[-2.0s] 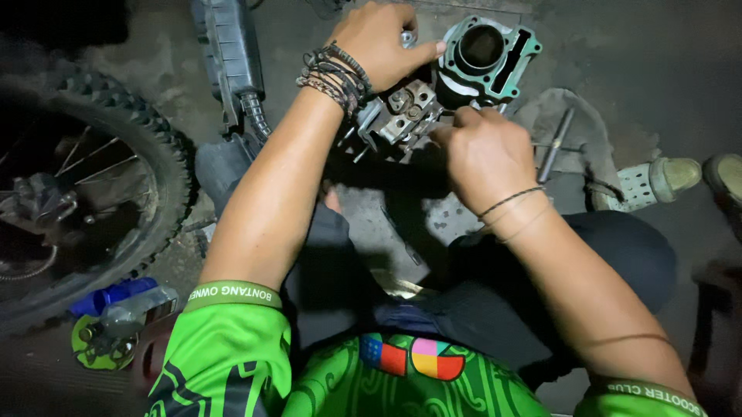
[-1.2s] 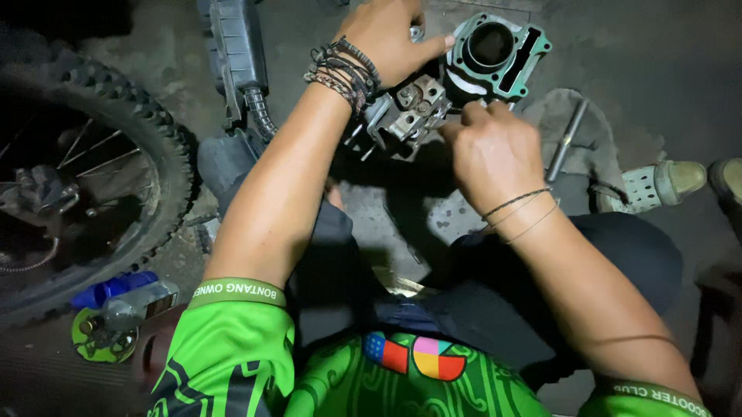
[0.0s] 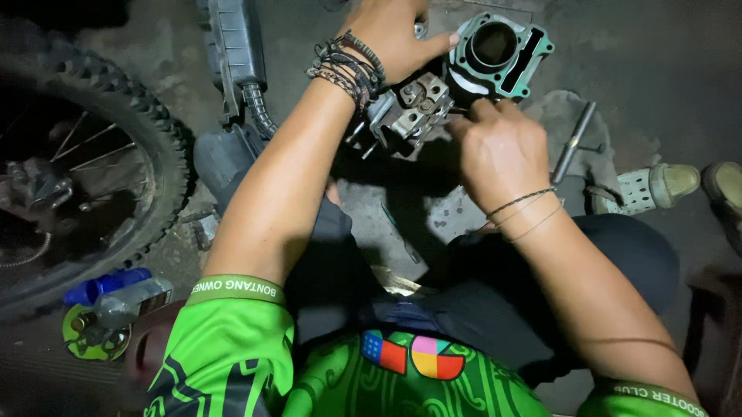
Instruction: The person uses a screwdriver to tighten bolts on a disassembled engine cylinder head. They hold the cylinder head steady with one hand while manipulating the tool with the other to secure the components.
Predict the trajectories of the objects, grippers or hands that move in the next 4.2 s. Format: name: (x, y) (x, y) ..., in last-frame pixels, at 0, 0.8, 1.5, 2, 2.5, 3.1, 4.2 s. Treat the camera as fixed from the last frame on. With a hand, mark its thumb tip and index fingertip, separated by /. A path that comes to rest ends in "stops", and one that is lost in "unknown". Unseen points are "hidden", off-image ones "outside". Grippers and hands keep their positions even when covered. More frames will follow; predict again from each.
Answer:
left hand: (452, 41)/(412, 32) (454, 38)/(403, 39) (451, 33)/(415, 21) (451, 32)/(415, 22) (453, 30)/(423, 10) (453, 32)/(417, 21) (457, 30)/(422, 21)

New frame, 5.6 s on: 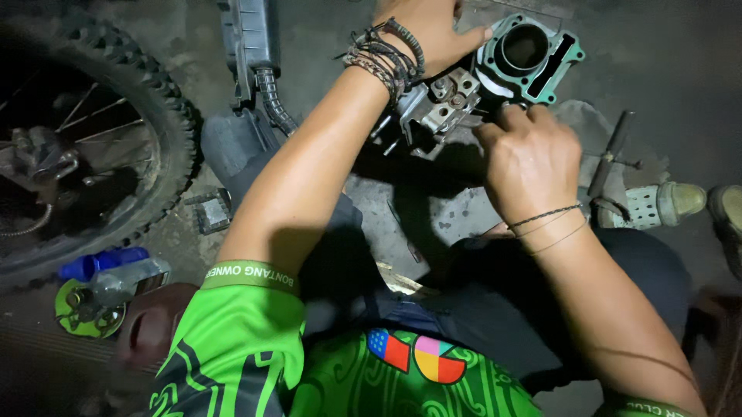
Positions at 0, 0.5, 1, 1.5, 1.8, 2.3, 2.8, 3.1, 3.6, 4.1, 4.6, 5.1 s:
left hand: (488, 32)/(449, 25) (489, 32)/(451, 23) (488, 31)/(449, 23) (485, 35)/(449, 23) (487, 31)/(448, 24) (487, 30)/(450, 17) (487, 29)/(451, 17) (488, 32)/(450, 20) (489, 29)/(451, 19) (489, 30)/(451, 22) (489, 28)/(448, 22) (485, 28)/(455, 8)
right hand: (497, 140)/(493, 143) (491, 139)/(483, 135) (501, 135)/(493, 138) (491, 147)/(491, 148) (502, 139)/(486, 135) (508, 140)/(489, 125) (514, 142)/(488, 125) (501, 144)/(486, 137) (512, 136)/(489, 123) (506, 144)/(487, 132) (504, 137)/(483, 125) (486, 133)/(483, 127)

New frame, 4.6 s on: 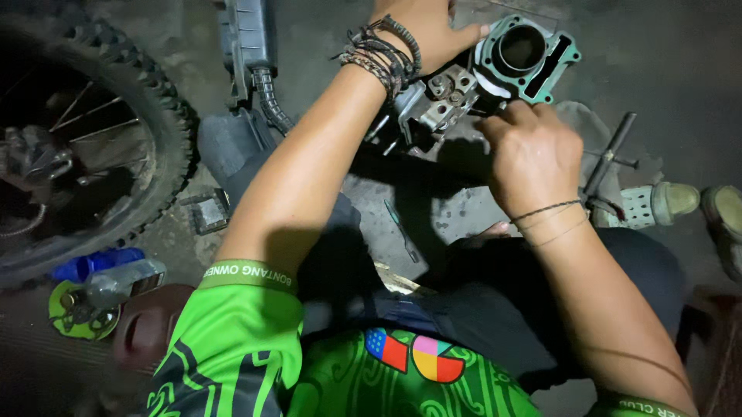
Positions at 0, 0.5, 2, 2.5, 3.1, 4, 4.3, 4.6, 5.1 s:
T-handle metal screwdriver: (590, 153) (582, 153) (611, 178) (540, 163) (678, 144) (566, 161) (538, 183) (523, 186) (496, 215)
left hand: (487, 29)/(446, 22) (482, 29)/(452, 9) (480, 32)/(444, 20) (476, 27)/(439, 18) (469, 30)/(433, 25) (466, 32)/(430, 23) (470, 19)/(437, 19) (479, 32)/(444, 20) (491, 59)/(453, 40)
right hand: (501, 137)/(480, 125) (483, 134)/(480, 127) (528, 156)/(489, 131) (567, 108)/(576, 111) (672, 86)/(710, 72) (501, 125)/(493, 111) (476, 140)/(466, 129) (469, 147)/(457, 138) (469, 164)/(462, 150)

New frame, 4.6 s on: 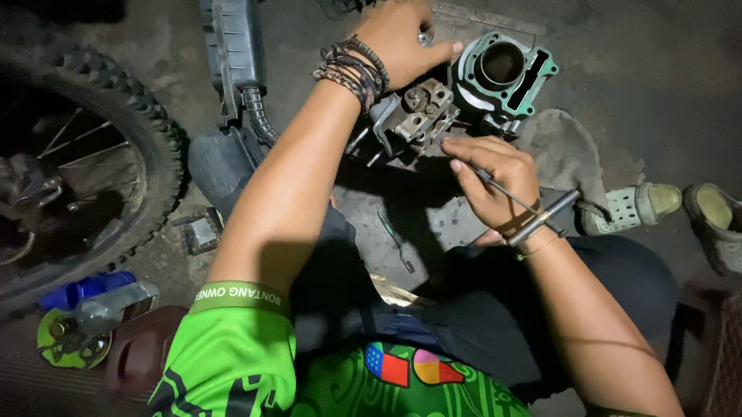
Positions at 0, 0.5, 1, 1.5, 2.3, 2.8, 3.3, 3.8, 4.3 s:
T-handle metal screwdriver: (510, 195) (486, 224) (470, 230) (467, 228) (463, 219) (465, 220) (465, 220) (468, 218) (478, 212)
silver engine cylinder head: (415, 107) (416, 114) (416, 126) (418, 123) (407, 104) stops
left hand: (460, 47)/(425, 36) (472, 72)/(435, 55) (476, 95)/(440, 64) (481, 96)/(416, 72) (448, 43)/(426, 44) (438, 36)/(410, 59) (437, 36)/(404, 54) stops
right hand: (455, 158)/(444, 150) (456, 175)/(449, 162) (450, 184)/(442, 170) (447, 182)/(439, 169) (439, 173)/(428, 164) (438, 171)/(427, 159) (437, 168)/(424, 159) (438, 169)/(427, 159) (443, 165)/(430, 154)

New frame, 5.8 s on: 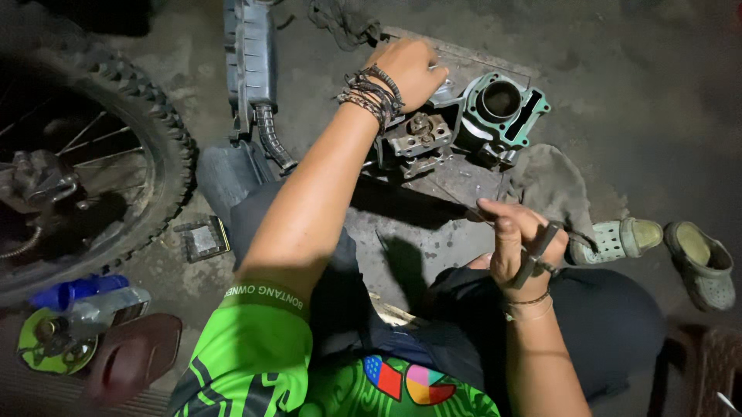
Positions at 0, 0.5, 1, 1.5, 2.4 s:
T-handle metal screwdriver: (499, 228) (488, 226) (485, 223) stops
right hand: (507, 217)/(485, 203) (483, 214)/(467, 212) (483, 208)/(466, 211) (469, 210)/(461, 216) (475, 212)/(463, 216)

